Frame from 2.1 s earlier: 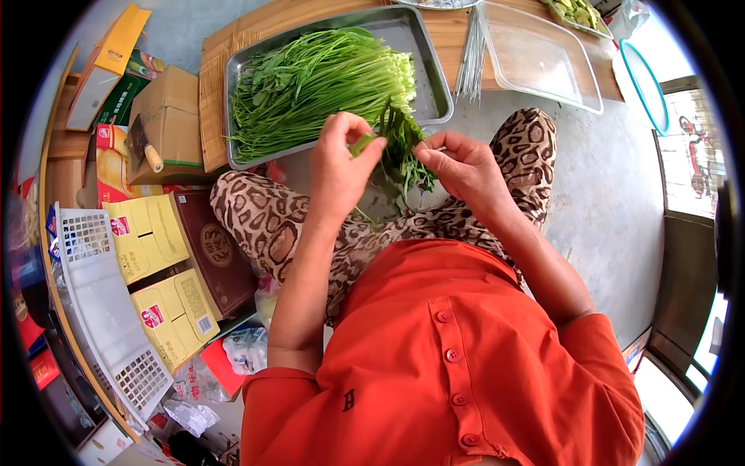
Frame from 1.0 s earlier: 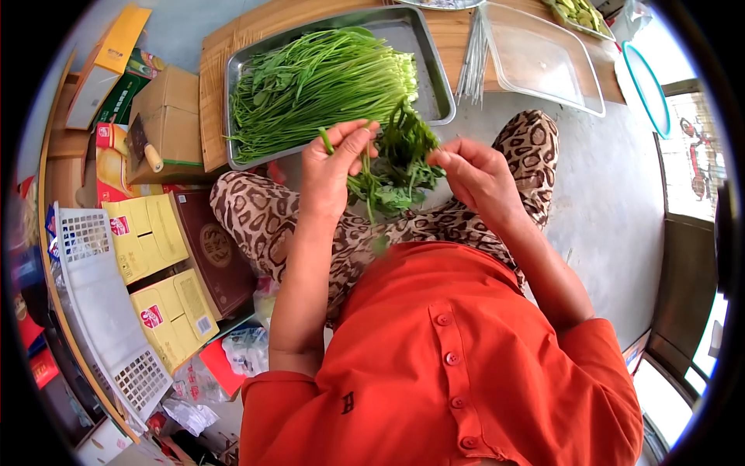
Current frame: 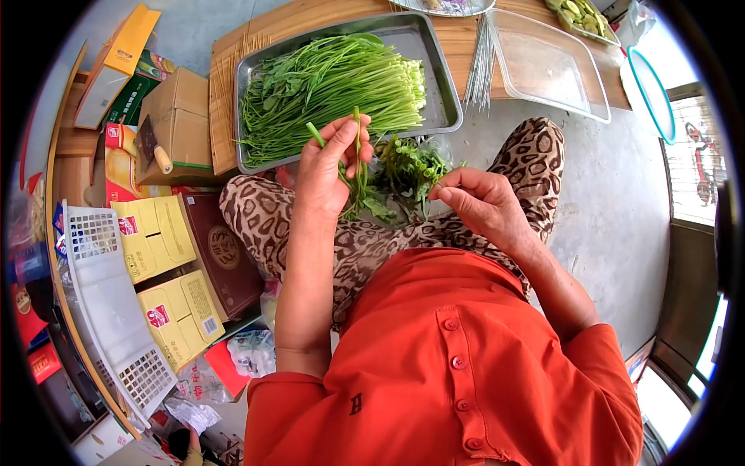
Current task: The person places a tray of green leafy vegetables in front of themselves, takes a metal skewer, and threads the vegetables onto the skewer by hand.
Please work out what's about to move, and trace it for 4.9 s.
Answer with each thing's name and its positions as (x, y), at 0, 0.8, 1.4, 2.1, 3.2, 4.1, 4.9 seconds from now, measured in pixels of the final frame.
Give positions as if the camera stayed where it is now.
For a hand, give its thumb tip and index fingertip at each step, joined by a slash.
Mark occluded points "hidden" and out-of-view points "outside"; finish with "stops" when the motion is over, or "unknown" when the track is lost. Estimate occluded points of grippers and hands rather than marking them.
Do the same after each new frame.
metal skewer threaded with leafy greens: (411, 170) (410, 165) (419, 136) (407, 178) (408, 173) (424, 140) (517, 58)
few leafy green stalks: (357, 177) (369, 176) (403, 172) (354, 166) (353, 167) hidden hidden
left hand: (350, 121)/(363, 120) (383, 137)/(381, 123) (421, 170)/(418, 157) (344, 125)/(353, 119) (350, 132)/(358, 123) (415, 111)/(422, 95) (320, 135)/(329, 133)
right hand: (443, 192)/(435, 200) (440, 177)/(434, 189) (439, 147)/(437, 156) (438, 194)/(431, 203) (445, 193)/(437, 206) (481, 146)/(462, 159) (592, 95)/(566, 84)

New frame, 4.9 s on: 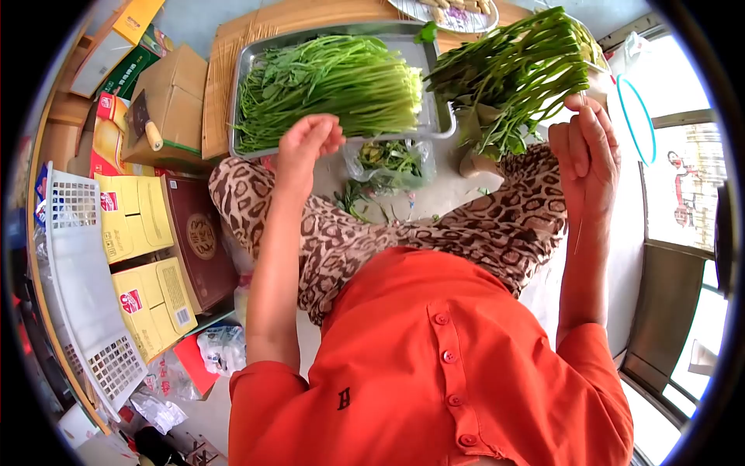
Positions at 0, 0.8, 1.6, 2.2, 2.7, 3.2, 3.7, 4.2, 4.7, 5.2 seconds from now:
metal skewer threaded with leafy greens: (530, 72) (504, 55) (505, 60) (526, 54) (395, 130) (379, 126) (381, 126) (382, 122) (399, 117) (382, 123)
handful of leafy green stalks: hidden hidden (308, 51) (324, 85) (330, 129) (322, 135) (323, 137) (331, 131) (216, 149) (325, 148)
left hand: (326, 123)/(334, 123) (352, 42)/(347, 42) (312, 26)/(308, 23) (294, 27)/(298, 27) (323, 71)/(333, 70) (312, 77)/(323, 75) (312, 81)/(324, 80) (327, 81)/(339, 76) (163, 124)/(160, 114) (310, 73)/(339, 73)
right hand: (589, 109)/(568, 99) (528, 68)/(515, 65) (529, 72)/(515, 72) (565, 95)/(547, 94) (450, 147)/(436, 160) (426, 146)/(413, 160) (426, 147)/(413, 161) (428, 139)/(414, 151) (447, 138)/(431, 147) (436, 149)/(419, 161)

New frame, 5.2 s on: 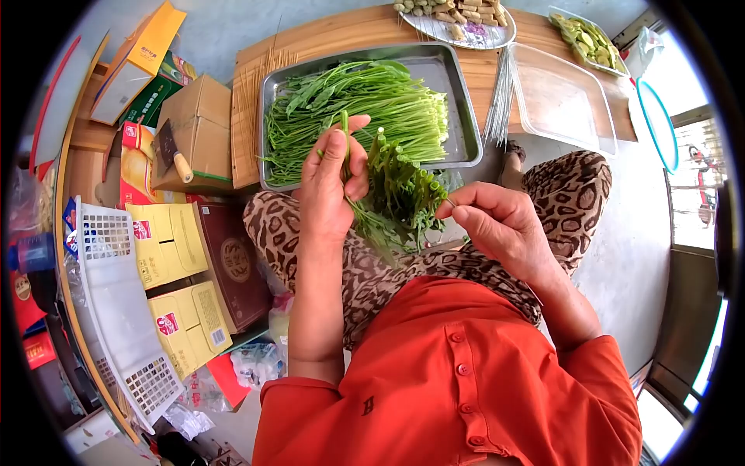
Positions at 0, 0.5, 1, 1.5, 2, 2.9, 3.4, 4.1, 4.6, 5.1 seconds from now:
metal skewer threaded with leafy greens: (407, 184) (411, 187) (410, 190) (409, 193) (411, 200) (422, 185) (420, 191) (415, 195) (421, 192) (421, 193)
handful of leafy green stalks: (354, 203) (352, 208) (352, 211) (351, 215) (347, 218) (356, 210) (354, 204) (367, 193) (373, 189) (372, 190)
left hand: (334, 129)/(363, 124) (333, 132)/(370, 134) (334, 135)/(368, 136) (336, 138)/(371, 146) (342, 147)/(373, 153) (328, 150)/(327, 128) (320, 161)/(344, 156) (361, 147)/(371, 130) (365, 148)/(368, 140) (364, 149)/(367, 140)
right hand: (459, 211)/(444, 220) (458, 215)/(445, 225) (458, 215)/(445, 225) (459, 221)/(448, 228) (462, 226)/(450, 235) (471, 208)/(456, 217) (472, 209)/(459, 217) (464, 215)/(450, 225) stops

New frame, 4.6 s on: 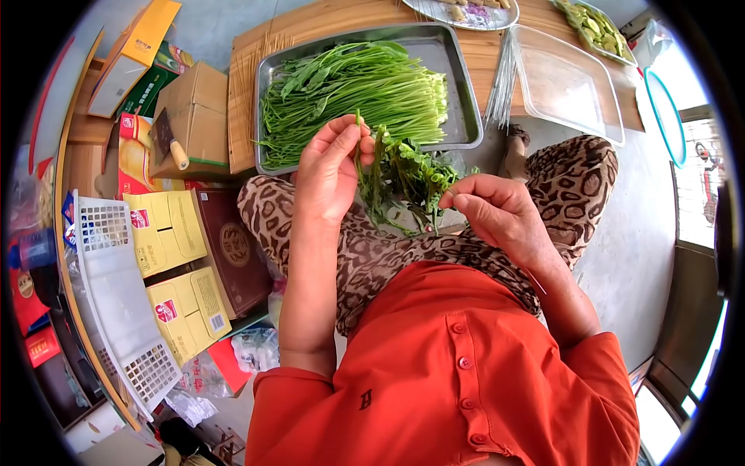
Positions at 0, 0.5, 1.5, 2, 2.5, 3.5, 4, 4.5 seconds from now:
metal skewer threaded with leafy greens: (411, 172) (411, 173) (408, 174) (417, 172) (427, 175) (426, 178) (435, 179) (573, 100)
left hand: (353, 127)/(357, 119) (352, 128)/(356, 120) (360, 137)/(365, 133) (393, 148)/(408, 127) (414, 147)/(420, 129) (433, 161)/(435, 153) (439, 166)/(444, 156) (423, 158)/(425, 141)
right hand: (462, 196)/(447, 207) (459, 198)/(447, 208) (466, 200)/(452, 212) (486, 187)/(468, 205) (498, 188)/(481, 205) (492, 183)/(477, 199) (500, 185)/(485, 203) (650, 130)/(634, 129)

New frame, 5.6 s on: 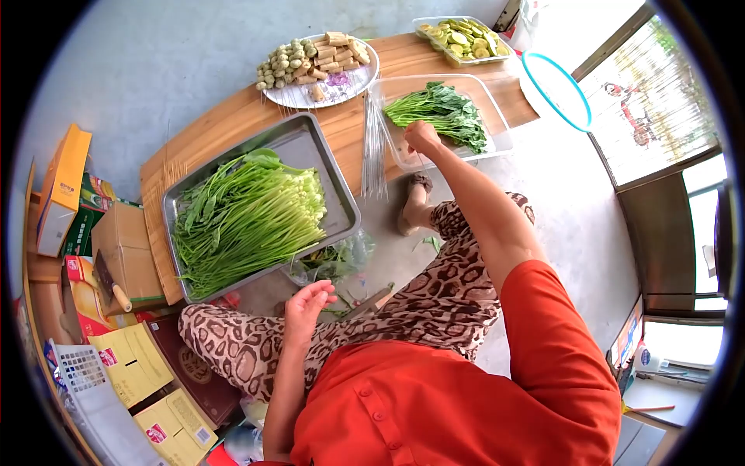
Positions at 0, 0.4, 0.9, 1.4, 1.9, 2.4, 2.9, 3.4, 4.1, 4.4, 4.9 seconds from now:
thin metal skewer: hidden hidden (386, 190) (372, 203) (286, 220) (349, 214) (343, 187) (350, 181) (344, 180) (342, 185) (334, 192)
bunch of leafy green stalks: hidden hidden hidden hidden hidden hidden hidden hidden (247, 171) (243, 176) (196, 187)
left hand: (323, 292)/(328, 282) (326, 295)/(331, 285) (329, 299)/(332, 289) (319, 284)/(327, 274) (309, 268)/(325, 266) (261, 223)/(268, 218) (243, 180)/(242, 164) (234, 172)/(229, 166) (238, 161)/(227, 174) (240, 179)/(236, 171) (185, 163)/(187, 157)
right hand: (407, 137)/(403, 139) (395, 133)/(397, 136) (388, 199)/(392, 206) (375, 224)/(377, 229) (345, 299)/(349, 303) (348, 165)/(335, 178) (339, 169)/(327, 183) (345, 172)/(332, 186) (339, 171)/(328, 184) (337, 174)/(327, 188) (325, 179)/(315, 193)

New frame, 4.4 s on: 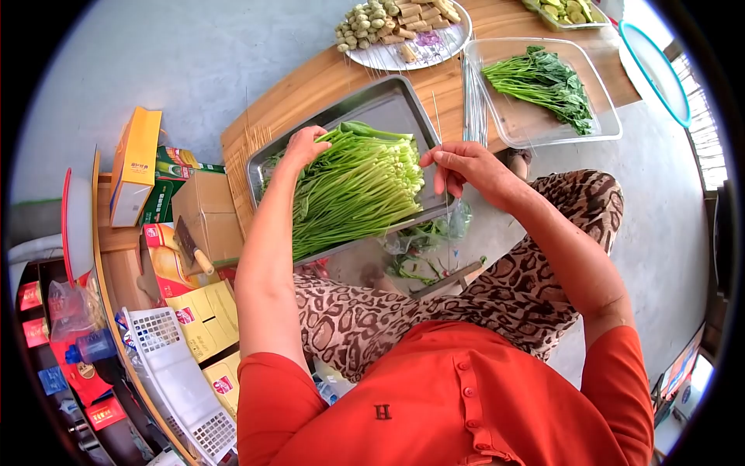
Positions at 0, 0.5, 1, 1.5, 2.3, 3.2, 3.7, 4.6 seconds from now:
thin metal skewer: (443, 165) (434, 174) (420, 181) (296, 204) (300, 251) (367, 322) (367, 334) (369, 331)
bunch of leafy green stalks: (332, 142) (279, 157) (258, 235) (349, 279) (337, 313) (339, 321) (339, 329) (344, 334)
left hand: (329, 145)/(323, 137) (264, 135)/(266, 128) (202, 194)/(214, 178) (318, 250)/(327, 234) (313, 285)/(313, 269) (301, 284)/(311, 267) (297, 294)/(308, 277) (318, 303)/(322, 287)
right hand: (438, 154)/(426, 167) (424, 159)/(412, 173) (403, 159)/(390, 170) (312, 234)/(314, 226) (310, 279)/(316, 278) (382, 329)/(365, 318) (384, 341)/(366, 330) (379, 340)/(362, 331)

